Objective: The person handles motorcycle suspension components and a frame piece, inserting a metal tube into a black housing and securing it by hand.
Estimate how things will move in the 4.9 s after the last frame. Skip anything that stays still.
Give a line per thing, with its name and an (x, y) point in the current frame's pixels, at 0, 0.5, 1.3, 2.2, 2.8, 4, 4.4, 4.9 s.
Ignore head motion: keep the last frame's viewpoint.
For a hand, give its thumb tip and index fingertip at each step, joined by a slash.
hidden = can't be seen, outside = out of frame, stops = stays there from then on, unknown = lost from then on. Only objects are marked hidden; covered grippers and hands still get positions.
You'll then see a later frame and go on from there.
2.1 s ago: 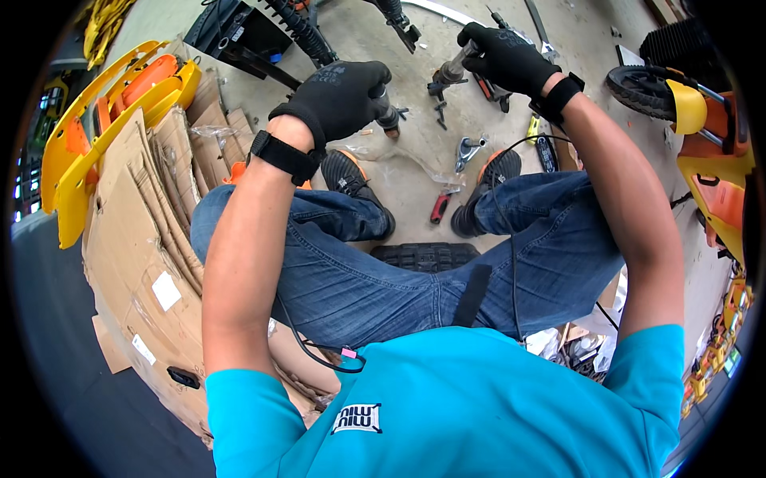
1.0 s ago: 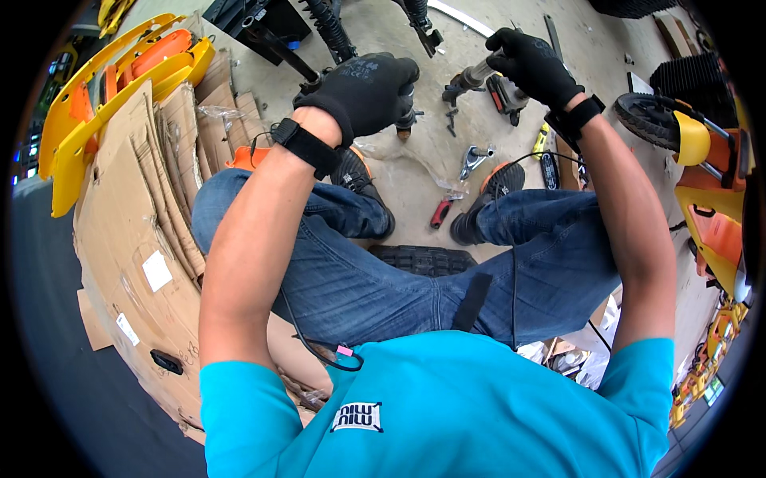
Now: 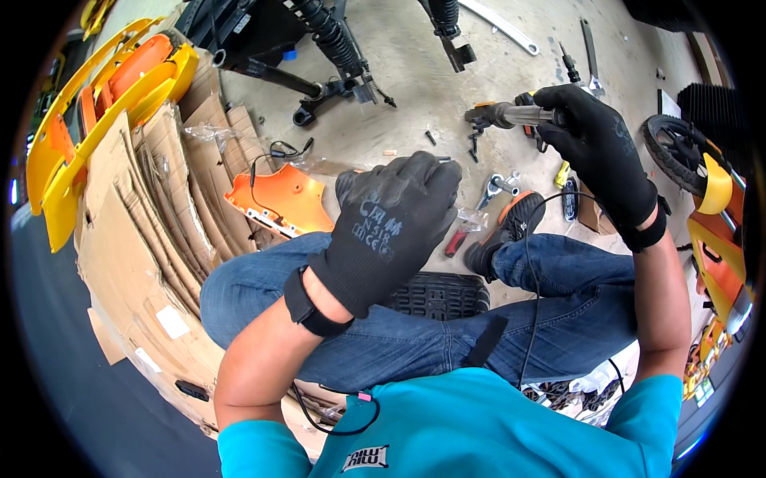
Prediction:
chrome and black fork leg: (503, 115) (515, 107) (537, 116) (512, 138) (517, 136) (507, 124) (496, 124) (486, 124)
left hand: (440, 206)/(453, 170) (440, 212)/(454, 165) (435, 209)/(446, 154) (450, 200)/(437, 129) (435, 185)/(430, 123) (432, 173)/(421, 118) (381, 137)/(367, 98) (383, 145)/(365, 102)
right hand: (546, 129)/(541, 100) (545, 137)/(545, 110) (541, 128)/(542, 102) (542, 108)/(539, 83) (538, 113)/(537, 85) (565, 120)/(565, 62) (531, 118)/(539, 78) (528, 106)/(536, 73)

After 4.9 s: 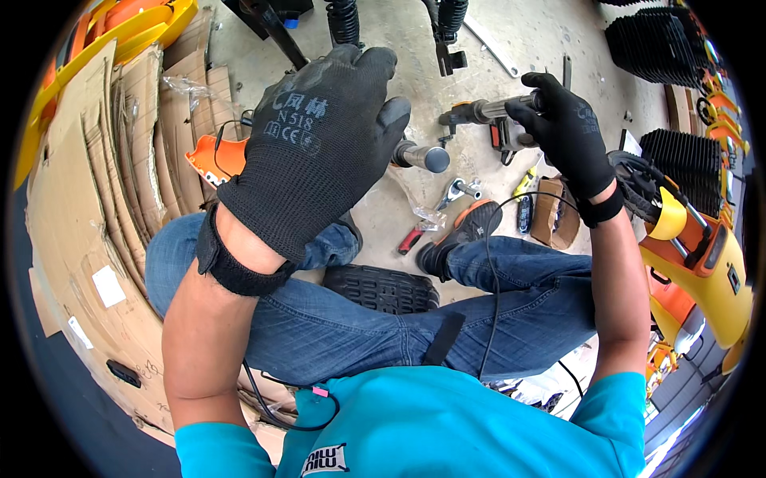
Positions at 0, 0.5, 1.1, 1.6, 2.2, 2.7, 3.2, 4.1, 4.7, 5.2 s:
chrome and black fork leg: (481, 111) (499, 117) (510, 128) (489, 192) (447, 203) (433, 200) (437, 194) (442, 188) stops
left hand: (390, 106)/(382, 63) (382, 111)/(385, 69) (413, 128)/(411, 89) (438, 133)/(433, 86) (451, 141)/(432, 99) (448, 142)/(430, 107) (441, 139)/(414, 111) (392, 113)/(413, 83) (376, 78)/(393, 49) (406, 107)/(428, 81)
right hand: (512, 110)/(524, 84) (558, 89)/(555, 84) (504, 100)/(508, 83) (518, 192)/(518, 170) (483, 210)/(471, 190) (469, 212)/(456, 193) (470, 217)/(459, 183) (543, 196)/(544, 168) (536, 244)/(538, 228) (508, 283)/(505, 273)

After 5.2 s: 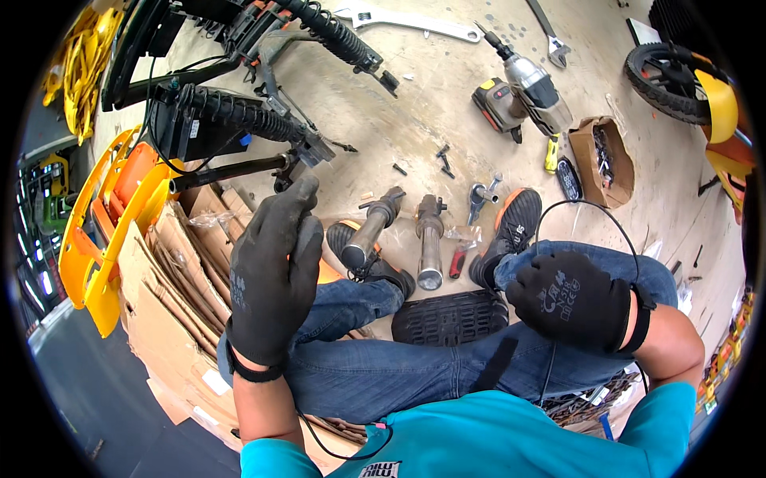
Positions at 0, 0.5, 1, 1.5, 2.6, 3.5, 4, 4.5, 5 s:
left hand: (305, 223)/(310, 184) (288, 222)/(294, 179) (305, 226)/(295, 177) (289, 223)/(290, 180) (303, 226)/(310, 183) (287, 240)/(284, 220) (345, 278)/(346, 218) (369, 225)/(377, 215) (373, 231)/(374, 221)
right hand: (526, 306)/(521, 295) (521, 316)/(521, 304) (517, 311)/(513, 301) (507, 317)/(504, 309) (514, 319)/(503, 311) (483, 282)/(429, 227) (456, 267)/(418, 242) (455, 252)/(432, 230) (447, 257)/(424, 231)

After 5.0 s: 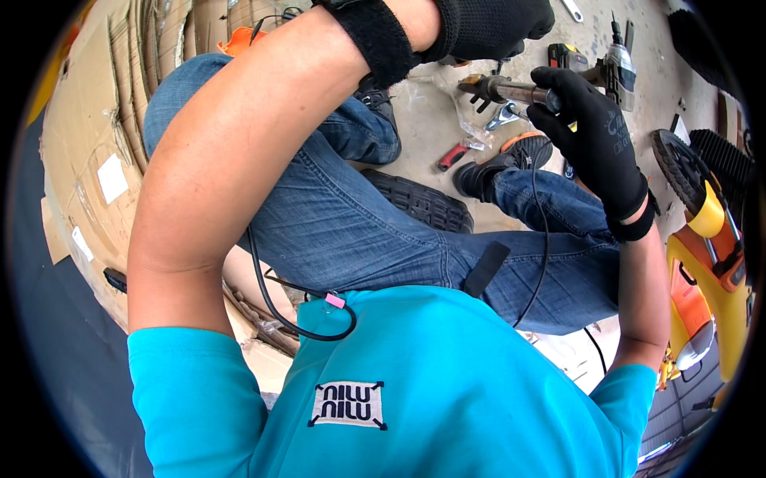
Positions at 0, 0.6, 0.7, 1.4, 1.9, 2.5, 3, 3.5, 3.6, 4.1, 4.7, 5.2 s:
chrome and black fork leg: hidden (463, 53) (467, 49) (470, 47) (470, 46) (467, 44) (470, 45) (473, 46) (470, 48) (447, 30) (385, 5) (383, 6)
chrome and black fork leg: (498, 90) (499, 87) (501, 88) (504, 82) (504, 68) (500, 69) (501, 70) (503, 71) (503, 71) (509, 69) (527, 79) (526, 81)
left hand: (515, 35)/(515, 30) (533, 43)/(524, 23) (532, 36)/(530, 23) (525, 28)/(525, 16) (526, 33)/(524, 18) (529, 37)/(524, 17) (521, 36)/(516, 17) (520, 38)/(509, 19) (518, 42)/(510, 21) outside outside outside
right hand: (535, 112)/(534, 76) (537, 106)/(539, 77) (540, 108)/(541, 80) (547, 93)/(545, 66) (549, 83)/(546, 55) (546, 80)/(545, 54) (548, 82)/(549, 58) (542, 84)/(550, 55) (541, 84)/(548, 55) (561, 82)/(569, 59) (585, 106)/(590, 88) (588, 108)/(596, 93)

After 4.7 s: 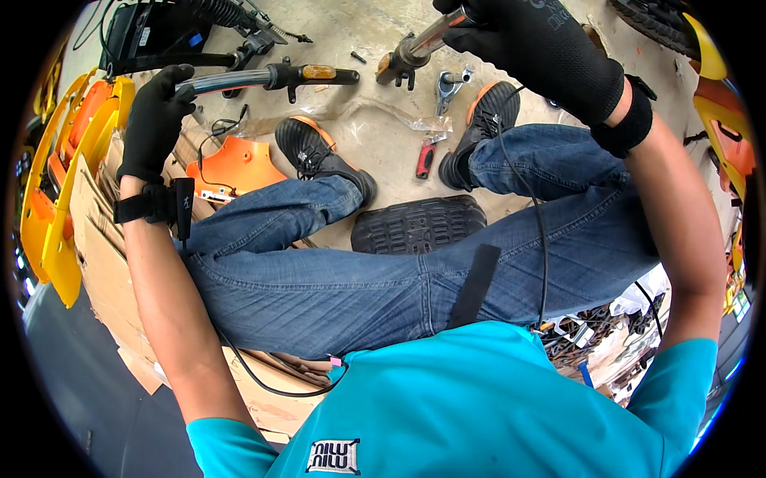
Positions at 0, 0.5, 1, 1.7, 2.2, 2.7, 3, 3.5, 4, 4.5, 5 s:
chrome and black fork leg: (270, 76) (270, 77) (273, 75) (279, 82) (285, 81) (305, 82) (321, 95) (320, 96) (321, 93) (322, 95) (316, 93)
chrome and black fork leg: (414, 50) (415, 52) (416, 52) (437, 45) (418, 47) (384, 57) (366, 69) stops
left hand: (189, 88)/(193, 68) (188, 90)/(191, 71) (192, 84)/(195, 63) (234, 73)/(224, 66) (248, 68)/(240, 51) (312, 59)/(301, 32) (341, 44)/(336, 21) (339, 44)/(336, 22) (343, 42)/(335, 24) (340, 44)/(333, 23) (330, 47)/(324, 25)
right hand: (464, 37)/(457, 12) (472, 36)/(468, 11) (474, 36)/(473, 11) (515, 21)/outside (488, 22)/outside (433, 29)/outside (398, 42)/(382, 13) (395, 38)/(383, 10) unknown

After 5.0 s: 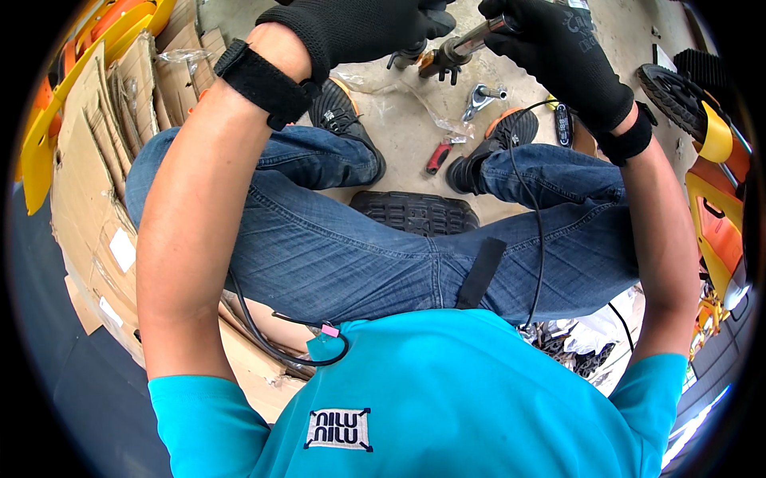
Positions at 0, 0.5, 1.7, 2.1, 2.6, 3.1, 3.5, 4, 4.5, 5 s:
chrome and black fork leg: (409, 50) (397, 50) (385, 63) (387, 63) (394, 41) (374, 26) (371, 31) (353, 43) (334, 67) (397, 47)
chrome and black fork leg: (455, 50) (452, 61) (452, 60) (459, 59) (463, 53) (477, 49) (486, 52) (492, 57) (501, 92) (511, 48)
left hand: (446, 19)/(442, 1) (413, 14)/outside (410, 22)/(422, 3) (421, 20)/(425, 3) (397, 12)/outside outside (333, 13)/outside (298, 44)/(300, 25) (278, 87)/(276, 80) (348, 80)/(340, 66)
right hand: (500, 44)/(498, 17) (501, 59)/(500, 31) (500, 62)/(481, 23) (510, 57)/(494, 21) (509, 57)/(497, 25) (501, 53)/(500, 20) (508, 50)/(515, 25) (530, 65)/(528, 41) (548, 123)/(545, 116) (538, 98)/(547, 99)

